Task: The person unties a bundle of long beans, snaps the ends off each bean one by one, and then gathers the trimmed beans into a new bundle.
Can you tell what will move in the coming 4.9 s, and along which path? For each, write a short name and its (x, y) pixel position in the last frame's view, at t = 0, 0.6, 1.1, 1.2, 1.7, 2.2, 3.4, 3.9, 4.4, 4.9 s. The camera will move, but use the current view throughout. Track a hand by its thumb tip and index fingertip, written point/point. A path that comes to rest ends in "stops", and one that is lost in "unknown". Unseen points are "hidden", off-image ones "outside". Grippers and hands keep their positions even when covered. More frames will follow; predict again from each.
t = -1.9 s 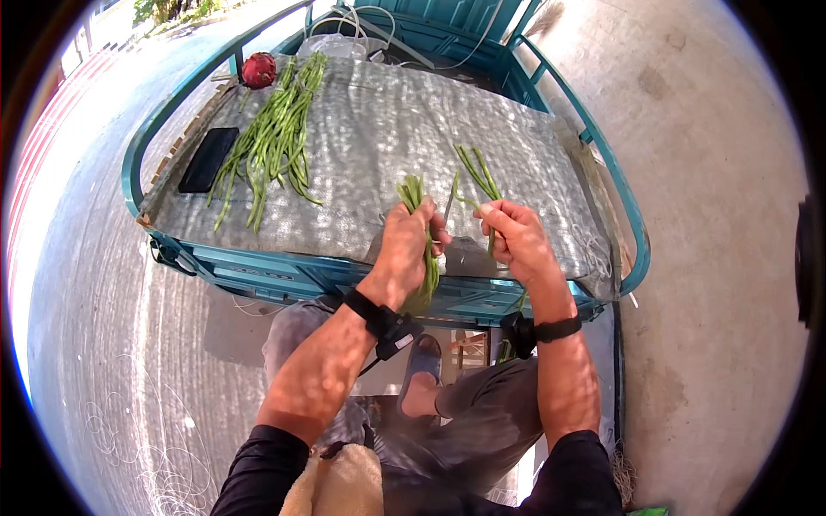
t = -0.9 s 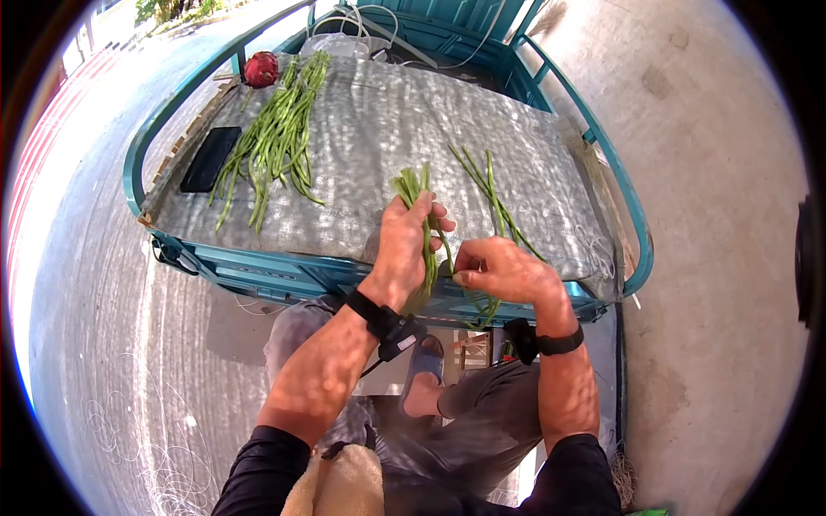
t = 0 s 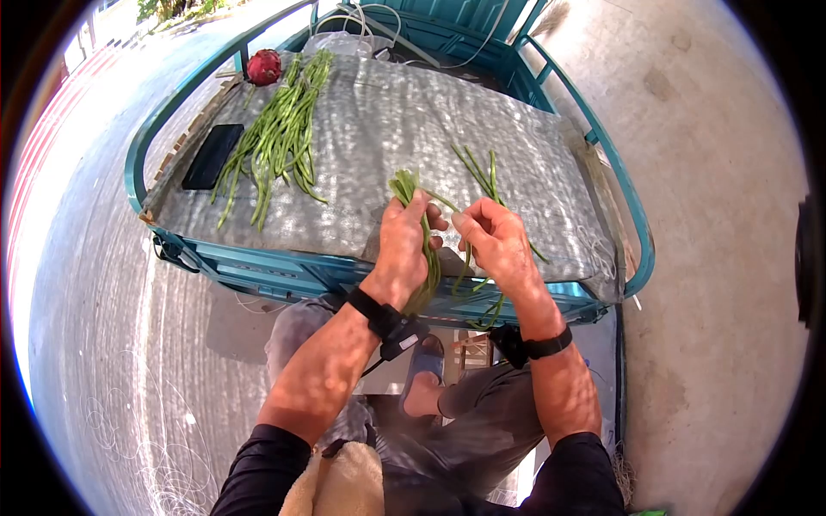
bundle of green long beans: (422, 239) (428, 241) (435, 243) (436, 243) (431, 242) (430, 241) (427, 233) (428, 232) (427, 231) (399, 230)
single green long bean: (467, 230) (454, 229) (496, 219) (493, 219) (449, 239) (442, 245) (446, 256) (447, 256) (445, 258) hidden
left hand: (418, 190)/(428, 197) (422, 190)/(432, 200) (439, 200)/(448, 211) (440, 200)/(450, 213) (426, 193)/(440, 204) (430, 194)/(439, 202) (436, 192)/(435, 199) (438, 193)/(435, 199) (435, 190)/(434, 195) (374, 172)/(384, 177)
right hand: (457, 219)/(462, 231) (448, 226)/(459, 234) (495, 189)/(496, 204) (485, 194)/(488, 209) (451, 242)/(463, 248) (445, 254)/(459, 255) (439, 261)/(449, 262) (438, 263)/(445, 270) (439, 274)/(443, 273) (434, 319)/(436, 301)

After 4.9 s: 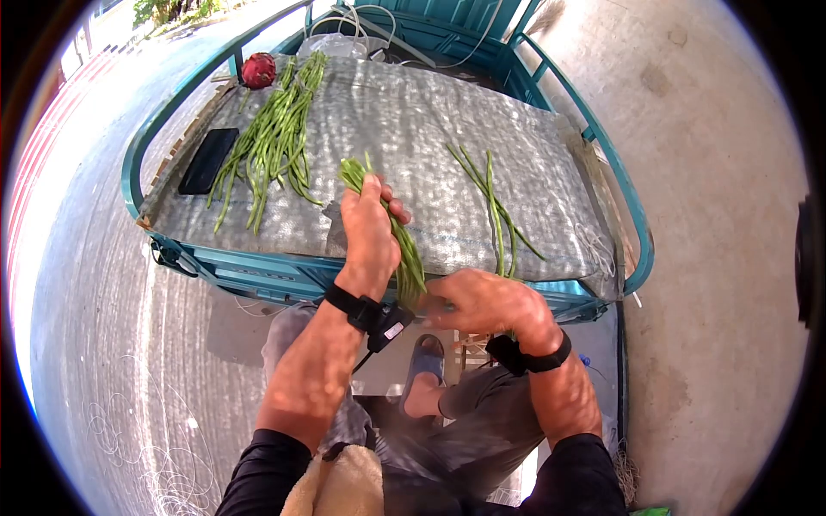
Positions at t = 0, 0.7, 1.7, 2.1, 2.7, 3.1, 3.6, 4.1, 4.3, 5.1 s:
bundle of green long beans: (396, 232) (402, 236) (410, 237) (414, 237) (410, 239) (408, 238) (411, 238) stops
single green long bean: (494, 214) (506, 222) (433, 244) (436, 234) (424, 236) (425, 246) (429, 257) (430, 261) (429, 262) hidden
left hand: (369, 174)/(380, 179) (386, 177)/(397, 184) (400, 186)/(413, 194) (411, 187)/(426, 200) (395, 186)/(410, 194) (388, 184)/(407, 193) (399, 180)/(412, 194) (408, 183)/(416, 196) (402, 183)/(412, 194) (403, 187)/(412, 197)
right hand: (433, 321)/(434, 303) (499, 217)/(508, 220) (457, 288)/(466, 271) (438, 246)/(443, 253) (434, 251)/(442, 256) (432, 255)/(440, 263) (434, 266)/(446, 272) (435, 266)/(447, 272) (429, 268)/(442, 272) (502, 226)/(512, 227)

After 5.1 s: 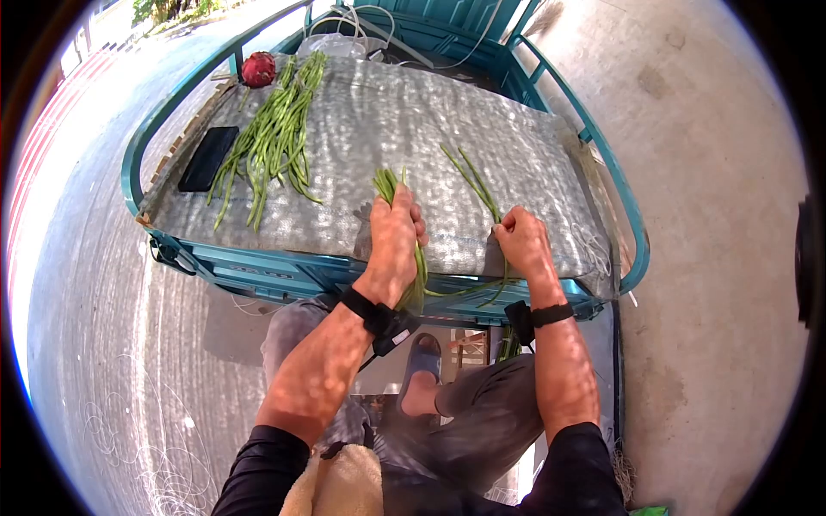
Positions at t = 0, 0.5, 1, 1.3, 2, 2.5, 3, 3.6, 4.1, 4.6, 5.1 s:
bundle of green long beans: (412, 240) (417, 241) (416, 240) (421, 238) (440, 239) (424, 240) stops
single green long bean: (498, 219) (481, 234) (432, 264) (431, 247) (455, 216) (464, 226) (460, 229) (451, 232) (453, 237) (439, 234) hidden
left hand: (402, 185)/(411, 196) (409, 190)/(421, 200) (410, 189)/(421, 198) (418, 189)/(428, 198) (450, 196)/(456, 209) (422, 192)/(435, 207) (425, 191)/(434, 202) (430, 191)/(437, 200) (435, 192)/(439, 198) (426, 193)/(429, 199) (419, 195)/(426, 203)
right hand: (499, 225)/(509, 225) (474, 213)/(481, 217) (448, 286)/(455, 276) (455, 228)/(462, 236) (461, 210)/(463, 212) (470, 202)/(472, 204) (459, 213)/(463, 219) (449, 227)/(457, 224) (450, 231)/(458, 228) (445, 232)/(451, 229) (490, 211)/(498, 209)

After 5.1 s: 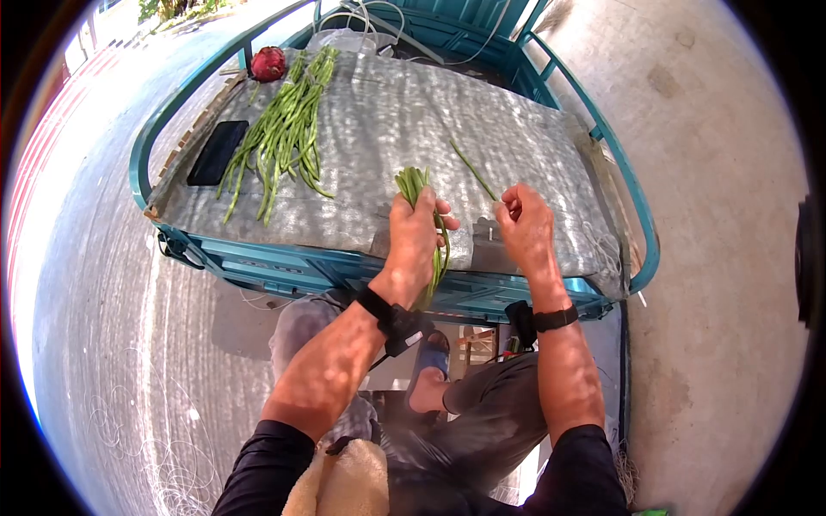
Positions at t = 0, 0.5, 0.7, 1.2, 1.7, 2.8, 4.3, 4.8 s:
bundle of green long beans: (435, 233) (433, 235) (435, 235) (434, 237) (435, 237) (464, 240) (473, 236) (489, 242)
single green long bean: (496, 200) (501, 207) (499, 211) (472, 235) (450, 259) (479, 229) hidden hidden
left hand: (427, 188)/(433, 197) (428, 189)/(434, 201) (430, 189)/(435, 202) (426, 190)/(435, 199) (428, 191)/(437, 198) (477, 203)/(483, 213) (495, 214)/(491, 205) (492, 251)/(490, 193)
right hand: (498, 206)/(506, 204) (504, 214)/(515, 213) (503, 212)/(513, 216) (467, 215)/(476, 215) (458, 281)/(468, 270) (496, 197)/(491, 206) (506, 209)/(497, 208) (488, 232)/(497, 218)

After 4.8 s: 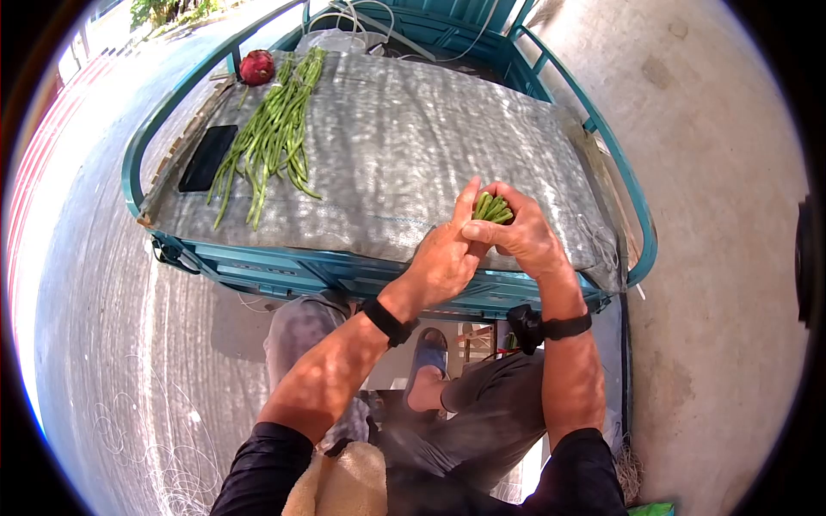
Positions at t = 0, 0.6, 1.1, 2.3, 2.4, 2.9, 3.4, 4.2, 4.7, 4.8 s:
bundle of green long beans: (471, 236) (475, 237) (473, 242) (478, 250) (479, 258) (485, 261) (477, 259) (493, 252) stops
left hand: (475, 245)/(471, 185) (495, 243)/(477, 184) (499, 250)/(489, 197) (491, 270)/(488, 195) (481, 241)/(471, 175) (438, 181)/(440, 178) (477, 192)/(492, 207) (516, 278)/(518, 254) (519, 279)/(523, 264) (523, 278)/(520, 266)
right hand: (467, 225)/(477, 211) (476, 213)/(482, 216) (478, 219)/(483, 217) (493, 224)/(503, 225) (497, 225)/(507, 227) (500, 233)/(510, 234) (494, 230)/(505, 227) (510, 220)/(520, 218) (516, 224)/(522, 221) (517, 224)/(522, 221)

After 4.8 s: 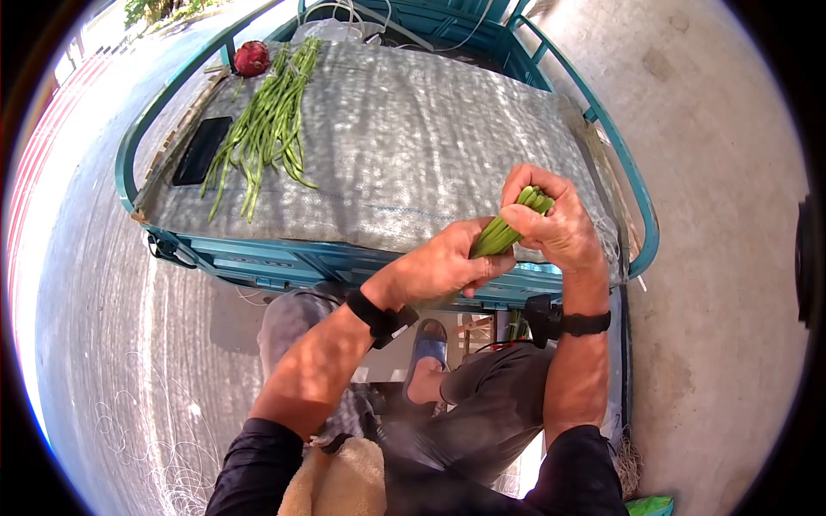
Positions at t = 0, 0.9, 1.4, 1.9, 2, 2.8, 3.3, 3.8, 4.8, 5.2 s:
bundle of green long beans: (487, 244) (471, 234) (459, 218) (453, 218) (451, 218) (450, 212) stops
left hand: (513, 268)/(511, 255) (502, 221)/(498, 251) (467, 187)/(479, 224) (460, 185)/(471, 222) (459, 184)/(470, 219) (477, 199)/(477, 217) (461, 192)/(470, 202) (468, 199)/(474, 204) (466, 197)/(470, 215) (466, 204)/(477, 208)
right hand: (506, 212)/(512, 208) (506, 192)/(502, 185) (504, 187)/(491, 161) (489, 179)/(490, 183) (491, 179)/(490, 184) (476, 168)/(485, 178) (480, 168)/(484, 172) (479, 165)/(482, 167) (475, 170)/(483, 170) (477, 169)/(474, 160)

